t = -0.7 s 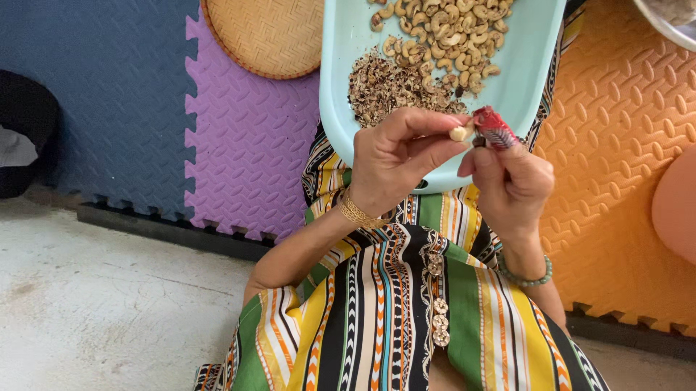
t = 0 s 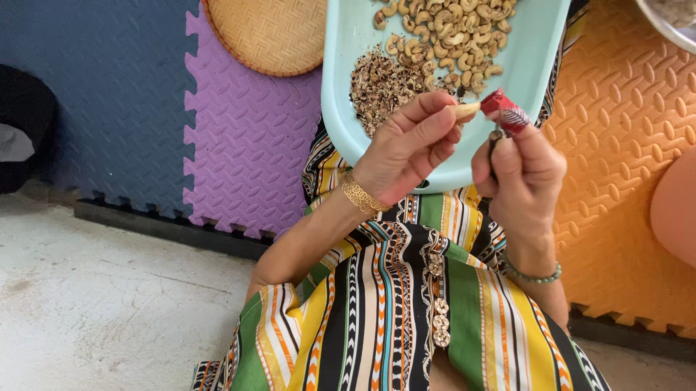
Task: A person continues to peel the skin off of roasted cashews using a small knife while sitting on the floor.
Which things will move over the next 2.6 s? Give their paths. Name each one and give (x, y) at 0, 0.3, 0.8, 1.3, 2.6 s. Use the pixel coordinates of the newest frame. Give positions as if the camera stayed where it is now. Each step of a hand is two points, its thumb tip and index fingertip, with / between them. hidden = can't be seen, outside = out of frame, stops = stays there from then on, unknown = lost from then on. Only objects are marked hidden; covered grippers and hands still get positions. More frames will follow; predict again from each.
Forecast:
small peeling knife: (496, 136) (485, 140) (486, 143) (479, 140) (472, 140)
left hand: (448, 125)/(451, 110) (454, 132)/(468, 102) (463, 149)/(467, 104) (460, 151)/(460, 109) (453, 131)/(463, 106)
right hand: (504, 143)/(489, 118) (492, 152)/(483, 127) (494, 158)/(486, 128) (484, 153)/(477, 131) (482, 152)/(474, 173)

